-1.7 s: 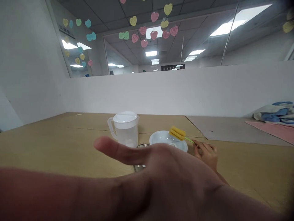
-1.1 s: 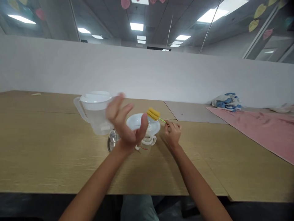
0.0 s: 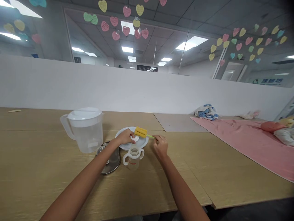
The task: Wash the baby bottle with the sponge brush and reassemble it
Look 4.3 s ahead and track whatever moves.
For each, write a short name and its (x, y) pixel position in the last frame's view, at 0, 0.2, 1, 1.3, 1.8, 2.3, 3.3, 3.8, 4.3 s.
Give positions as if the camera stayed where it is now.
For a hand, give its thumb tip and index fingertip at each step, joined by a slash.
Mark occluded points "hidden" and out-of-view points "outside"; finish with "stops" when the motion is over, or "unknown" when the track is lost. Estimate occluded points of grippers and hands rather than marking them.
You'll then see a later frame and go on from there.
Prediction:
white bottle collar with nipple: (135, 138) (135, 137) (111, 144) (112, 145) (111, 144) (111, 139) (127, 141) (133, 140) (129, 142)
left hand: (135, 142)/(134, 139) (136, 141)/(134, 138) (114, 146)/(112, 142) (114, 147)/(112, 143) (114, 148)/(112, 142) (114, 140)/(112, 139) (128, 145)/(128, 138) (133, 145)/(134, 143) (111, 140)/(113, 140)

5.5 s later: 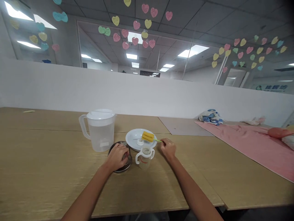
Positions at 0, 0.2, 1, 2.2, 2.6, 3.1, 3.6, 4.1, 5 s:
yellow sponge brush with green handle: (154, 139) (155, 139) (155, 139) (155, 140) (155, 140) (163, 127) (159, 128) (149, 138) (156, 133)
clear baby bottle with white handles: (145, 158) (145, 158) (145, 158) (145, 158) (145, 158) (148, 159) (134, 138) (125, 139) (122, 136)
white bottle collar with nipple: (141, 142) (141, 142) (143, 141) (128, 159) (127, 160) stops
left hand: (126, 157)/(128, 157) (129, 153)/(129, 154) (143, 144)/(142, 142) (128, 162)/(128, 157) (128, 161)/(128, 157) (152, 163)/(148, 150) (139, 140)/(133, 130) (132, 140)/(130, 131) (127, 139)/(134, 132)
right hand: (164, 143)/(160, 142) (163, 143)/(160, 142) (164, 143)/(160, 143) (164, 143)/(161, 142) (164, 143)/(160, 142) (166, 138)/(164, 131) (166, 139)/(162, 131) (157, 142)/(154, 138) (160, 139)/(160, 140)

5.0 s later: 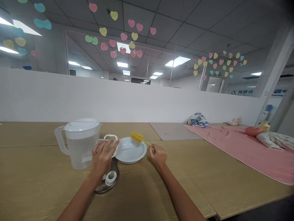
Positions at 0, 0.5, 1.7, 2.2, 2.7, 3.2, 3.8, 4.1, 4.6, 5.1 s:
yellow sponge brush with green handle: (144, 141) (149, 150) (148, 158) stops
clear baby bottle with white handles: (107, 147) (126, 159) (133, 173) stops
clear straw insert with white weight: (105, 177) hidden hidden (103, 169) (101, 156) (119, 149) (122, 155) stops
thin wire straw brush: (130, 148) (130, 148) (130, 148) (123, 149) (122, 151) (113, 142) (108, 141) (102, 143) (105, 154) hidden
left hand: (112, 150)/(120, 142) (128, 162)/(123, 146) (110, 162)/(110, 166) (106, 157)/(109, 158) (103, 149)/(103, 148) (122, 149)/(123, 147) (126, 155)/(127, 156) stops
right hand: (149, 147)/(150, 147) (153, 152)/(151, 152) (144, 145)/(142, 141) (143, 145)/(140, 141) (147, 146)/(143, 143) (135, 139)/(134, 141) (129, 125)/(129, 132) (126, 130)/(129, 138) (128, 146)/(134, 152) (132, 138)/(134, 145)

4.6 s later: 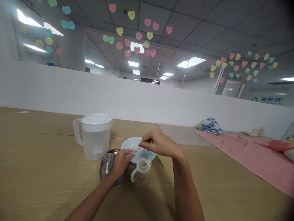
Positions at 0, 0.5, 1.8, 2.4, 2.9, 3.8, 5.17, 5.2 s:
thin wire straw brush: (138, 149) (139, 145) (133, 148) (132, 150) (133, 148) (135, 144) (143, 143) (143, 143)
right hand: (140, 144)/(146, 152) (144, 137)/(146, 145) (136, 142)/(138, 147) (134, 148)/(134, 147) (133, 151)/(134, 149) (131, 139)/(133, 141) (152, 143)/(151, 141) (152, 144)/(151, 141)

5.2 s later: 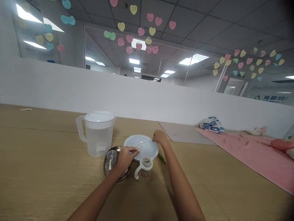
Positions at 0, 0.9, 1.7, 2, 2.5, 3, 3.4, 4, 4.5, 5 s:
white bottle collar with nipple: hidden (123, 170) (123, 168) (124, 167) (121, 161) (130, 147) (134, 144) (138, 148) stops
clear straw insert with white weight: (137, 150) (137, 142) (137, 147) (135, 138) (140, 146) (143, 157) (148, 159) (146, 161) stops
thin wire straw brush: (147, 141) (140, 148) stops
left hand: (139, 151)/(140, 153) (132, 146)/(134, 145) (125, 166)/(126, 168) (124, 161)/(124, 163) (120, 157)/(120, 158) (128, 146)/(129, 144) (132, 145)/(132, 144) (135, 153)/(136, 151) (133, 148)/(134, 149) (134, 147)/(134, 147)
right hand: (155, 142)/(154, 139) (138, 147)/(136, 144) (136, 148)/(136, 149) (137, 138)/(136, 141) (140, 158)/(139, 151) (146, 163)/(140, 152) (152, 165)/(144, 151) (141, 152)/(138, 142) (140, 152)/(136, 144) (140, 150)/(138, 144)

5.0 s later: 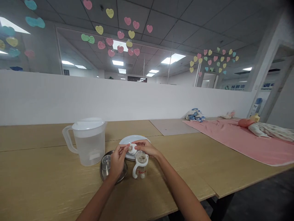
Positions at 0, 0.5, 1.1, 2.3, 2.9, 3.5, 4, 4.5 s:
white bottle collar with nipple: (132, 149) (134, 146) (139, 139) (141, 156) stops
left hand: (128, 147)/(128, 147) (133, 151)/(128, 146) (128, 148)/(126, 141) (139, 165)/(136, 156) (138, 165)/(137, 155) (140, 165)/(138, 156) (141, 164)/(140, 150) (140, 165)/(138, 149)
right hand: (134, 149)/(132, 143) (136, 150)/(134, 142) (138, 140)/(140, 136) (142, 159)/(144, 153) (137, 170)/(135, 166) (141, 166)/(140, 165) (146, 155)/(146, 145) (138, 156)/(138, 151)

